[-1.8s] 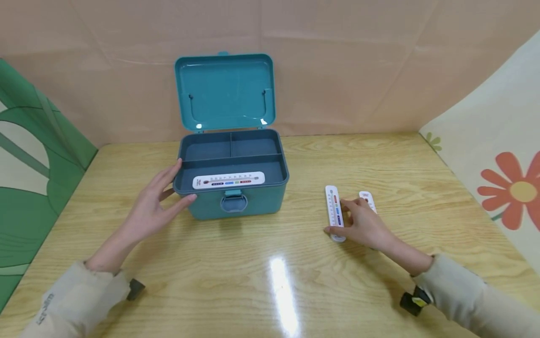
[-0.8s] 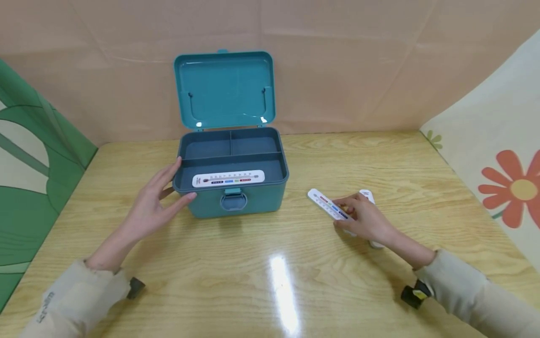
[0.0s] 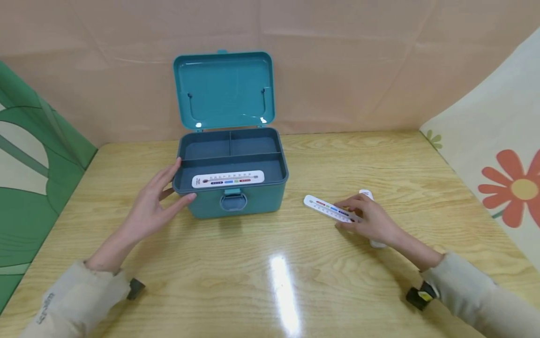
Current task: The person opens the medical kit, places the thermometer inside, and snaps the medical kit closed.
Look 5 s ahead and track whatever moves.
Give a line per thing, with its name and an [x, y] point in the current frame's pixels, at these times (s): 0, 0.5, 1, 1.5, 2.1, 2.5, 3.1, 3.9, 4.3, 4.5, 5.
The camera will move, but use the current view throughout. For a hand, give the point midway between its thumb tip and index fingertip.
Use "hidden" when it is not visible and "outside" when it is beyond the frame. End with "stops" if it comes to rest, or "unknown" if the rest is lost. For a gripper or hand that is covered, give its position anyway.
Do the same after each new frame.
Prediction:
white thermometer: [332, 210] [333, 210] [334, 210] [334, 209] [335, 209] [336, 208] [336, 207] [333, 201] [332, 196] [333, 192] [338, 180]
right hand: [346, 216] [350, 217] [350, 217] [351, 215] [352, 214] [351, 212] [350, 209] [349, 203] [350, 198] [351, 194] [354, 184]

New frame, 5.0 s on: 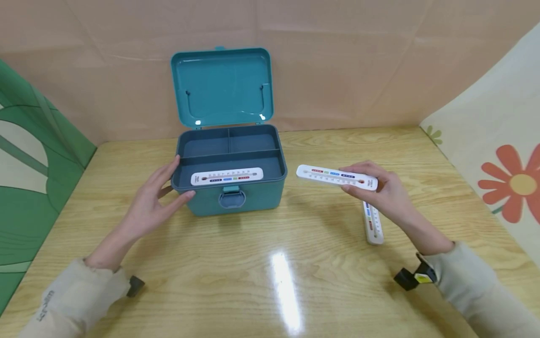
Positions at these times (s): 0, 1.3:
white thermometer: [337, 177] [300, 156]
right hand: [353, 181] [317, 159]

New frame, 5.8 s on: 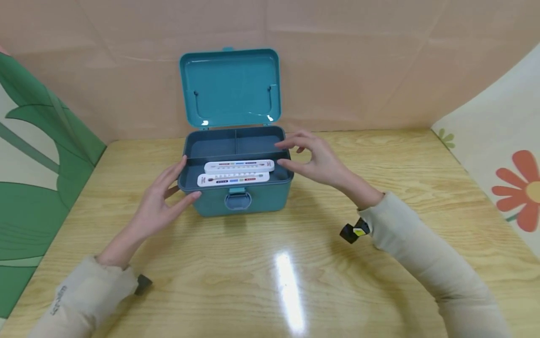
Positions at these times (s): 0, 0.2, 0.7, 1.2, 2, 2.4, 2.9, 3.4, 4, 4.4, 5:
right hand: [288, 156] [294, 155] [315, 161] [326, 170] [347, 185] [354, 188] [360, 193] [369, 198] [383, 205] [386, 217] [391, 222]

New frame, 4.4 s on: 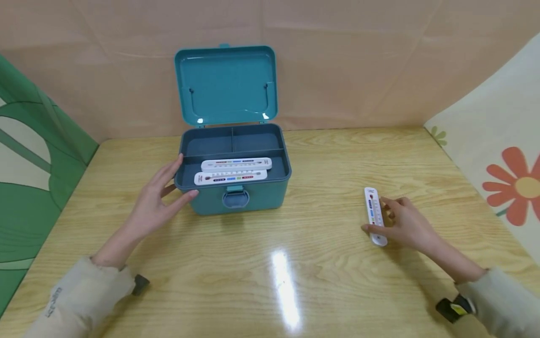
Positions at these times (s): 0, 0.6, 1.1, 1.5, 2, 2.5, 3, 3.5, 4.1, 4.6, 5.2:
white thermometer: [375, 216] [372, 212] [373, 209] [372, 209] [376, 205] [374, 201] [371, 200] [369, 196] [369, 193] [368, 186] [370, 174]
right hand: [382, 213] [386, 218] [390, 218] [391, 219] [393, 211] [392, 205] [389, 205] [387, 201] [388, 197] [387, 191] [389, 180]

